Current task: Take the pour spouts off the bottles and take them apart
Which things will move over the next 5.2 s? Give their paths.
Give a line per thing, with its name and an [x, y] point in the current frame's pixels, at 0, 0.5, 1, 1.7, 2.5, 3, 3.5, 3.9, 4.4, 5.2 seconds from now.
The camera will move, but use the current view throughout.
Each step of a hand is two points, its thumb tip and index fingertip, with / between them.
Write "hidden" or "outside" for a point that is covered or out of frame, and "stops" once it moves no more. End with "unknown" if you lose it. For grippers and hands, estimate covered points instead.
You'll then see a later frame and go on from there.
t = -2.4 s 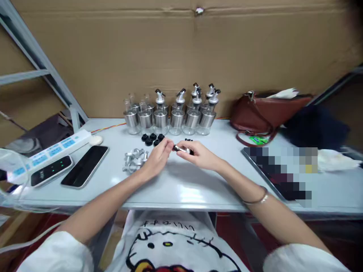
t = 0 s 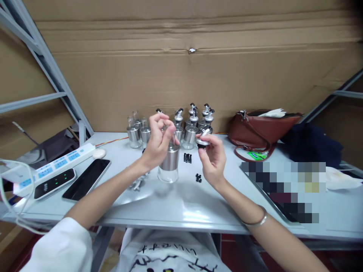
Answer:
silver pour spout with black lever and stopper: [204, 138] [189, 148] [180, 148] [178, 154] [179, 158] [152, 104] [138, 76] [146, 94] [150, 108] [149, 113]
glass bottle with steel sleeve: [169, 160] [174, 175] [173, 177] [171, 180] [173, 182] [153, 127] [144, 103] [149, 116] [150, 125] [151, 129]
silver spout body: hidden hidden hidden hidden hidden hidden hidden [145, 168] [183, 168] [186, 165]
left hand: [178, 124]/[168, 121] [179, 160]/[171, 154] [180, 163]/[171, 142] [181, 172]/[174, 155] [179, 174]/[175, 162] unknown
right hand: [199, 147]/[200, 139] [190, 157]/[188, 146] [187, 157]/[177, 148] [177, 168]/[172, 156] [176, 170]/[185, 144] [203, 145]/[212, 128] [168, 167]/[164, 164] [148, 171]/[144, 171] [183, 177]/[188, 171] [183, 165]/[187, 161]

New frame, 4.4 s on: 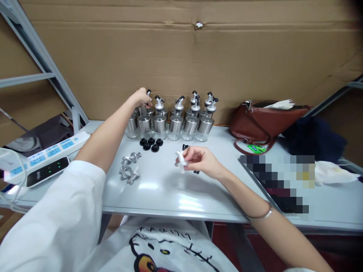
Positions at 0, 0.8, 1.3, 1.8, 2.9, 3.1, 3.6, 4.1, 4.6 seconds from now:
small black spout cap: hidden hidden hidden hidden [195, 167] [195, 167] [184, 153] [183, 157] [183, 161]
left hand: [153, 107]/[153, 100] [177, 163]/[178, 159] [173, 162]/[177, 161] [180, 171]/[181, 160] [182, 174]/[183, 167] [180, 167]/[180, 161] [182, 174]/[182, 167] [183, 177]/[184, 169] [183, 182]/[185, 173]
right hand: [182, 169]/[186, 163] [182, 157]/[186, 153] [181, 168]/[178, 159] [185, 156]/[185, 154] [186, 160]/[188, 164] [184, 162]/[184, 165] [184, 152]/[180, 151] [183, 155]/[186, 158] [185, 159]/[175, 160]

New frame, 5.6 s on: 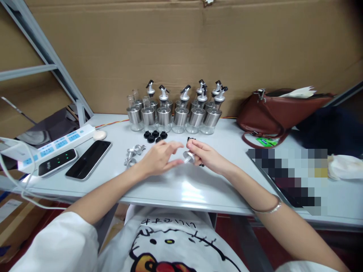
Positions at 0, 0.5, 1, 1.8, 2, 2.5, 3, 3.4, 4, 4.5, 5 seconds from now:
silver spout body: [188, 156] [188, 145] [187, 143] [185, 145] [185, 146] [185, 148] [184, 148] [182, 150] [183, 150] [181, 147] [182, 144]
black ribbed stopper: [159, 140] [160, 140] [174, 142] [178, 145] [177, 144] [179, 149] [178, 148] [177, 151] [178, 151] [176, 148] [181, 148]
left hand: [183, 158]/[182, 147] [160, 144]/[160, 139] [169, 145]/[171, 143] [178, 149]/[177, 141] [178, 150]/[174, 141] [180, 152]/[176, 149] [181, 152]/[176, 148] [181, 155]/[179, 152] [181, 155]/[177, 151] [179, 152]/[176, 146] [180, 151]/[175, 139]
right hand: [187, 143]/[191, 151] [189, 140]/[191, 142] [189, 141]/[189, 142] [186, 148]/[190, 146] [186, 150]/[188, 147] [185, 147]/[187, 148] [184, 148]/[188, 151] [184, 150]/[187, 153] [184, 150]/[187, 154] [181, 149]/[181, 143] [184, 149]/[181, 145]

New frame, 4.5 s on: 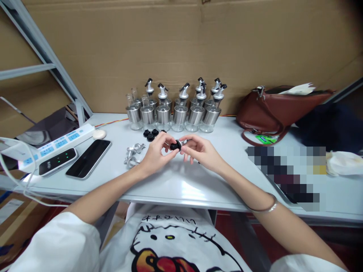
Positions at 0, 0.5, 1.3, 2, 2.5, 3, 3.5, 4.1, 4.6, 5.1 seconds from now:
black ribbed stopper: [175, 146] [180, 145] [180, 154] [178, 155] [179, 156] [179, 147] [179, 146] [181, 150] [178, 149] [177, 150]
left hand: [178, 150]/[175, 144] [179, 149]/[174, 137] [180, 157]/[179, 145] [180, 161]/[179, 146] [178, 161]/[175, 150] [177, 154]/[170, 143] [180, 152]/[180, 143] [182, 156]/[182, 144] [176, 154]/[181, 145] [176, 156]/[179, 147]
right hand: [180, 147]/[180, 141] [183, 147]/[180, 143] [182, 158]/[177, 153] [183, 162]/[176, 155] [181, 161]/[177, 156] [183, 152]/[177, 144] [183, 151]/[181, 142] [183, 154]/[186, 148] [187, 144]/[184, 144] [199, 144]/[192, 143]

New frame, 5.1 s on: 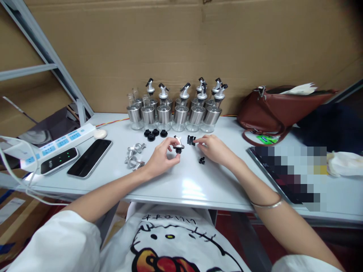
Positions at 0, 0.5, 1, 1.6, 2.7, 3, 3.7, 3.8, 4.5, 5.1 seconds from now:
silver spout body: [178, 143] [178, 148] [180, 148] [181, 149] [182, 149] [181, 149] [181, 148] [182, 148] [182, 143] [190, 129]
black ribbed stopper: [178, 150] [176, 150] [178, 154] [179, 154] [181, 156] [181, 156] [182, 156] [182, 156] [183, 151] [189, 137]
thin black spout lever: [194, 141] [199, 144] [195, 145] [183, 141] [184, 142] [184, 142] [181, 142] [181, 142] [180, 136] [188, 123]
left hand: [177, 155]/[180, 147] [182, 153]/[182, 148] [181, 155]/[176, 135] [181, 156]/[177, 135] [181, 157]/[183, 138] [182, 156]/[182, 138] [182, 155]/[180, 139] [182, 155]/[180, 140] [183, 149]/[178, 135] [163, 117]/[160, 101]
right hand: [199, 144]/[193, 143] [201, 146]/[203, 146] [200, 148]/[201, 150] [186, 145]/[191, 146] [185, 148]/[186, 147] [185, 149]/[187, 147] [182, 155]/[185, 149] [182, 155]/[186, 150] [184, 150]/[185, 140] [187, 139]/[193, 129]

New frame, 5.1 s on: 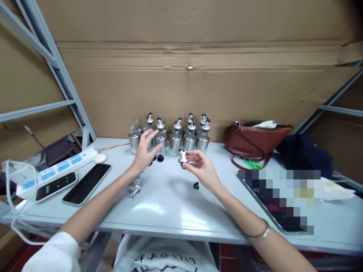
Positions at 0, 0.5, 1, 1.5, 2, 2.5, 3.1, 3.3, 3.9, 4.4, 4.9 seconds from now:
silver spout body: [183, 156] [186, 155] [189, 153] [192, 151] [183, 156] [185, 162] [185, 162] [183, 164] [183, 166] [141, 119] [149, 126]
black ribbed stopper: [183, 163] [185, 161] [188, 160] [192, 158] [182, 166] [184, 170] [183, 170] hidden hidden hidden hidden
thin black spout lever: [181, 150] [186, 149] [188, 146] [192, 143] [183, 148] [186, 151] [189, 153] [187, 157] [185, 159] [138, 112] [150, 121]
glass bottle with steel sleeve: [146, 139] [148, 141] [170, 173] [177, 188] [178, 187] [178, 188] [179, 186] [179, 187] [178, 189] [147, 139] [149, 142]
left hand: [160, 145]/[158, 132] [149, 142]/[153, 136] [173, 169]/[177, 162] [180, 196]/[185, 186] [186, 210]/[183, 176] [186, 206]/[185, 187] [186, 205]/[188, 182] [187, 205]/[187, 184] [186, 208]/[186, 174] [154, 144]/[147, 136] [152, 145]/[148, 136]
right hand: [181, 165]/[186, 156] [186, 161]/[190, 151] [189, 161]/[194, 152] [194, 160]/[194, 154] [186, 169]/[187, 161] [181, 179]/[188, 164] [182, 178]/[185, 165] [183, 176]/[180, 170] [184, 176]/[178, 171] [202, 155]/[205, 142] [192, 162]/[193, 149]

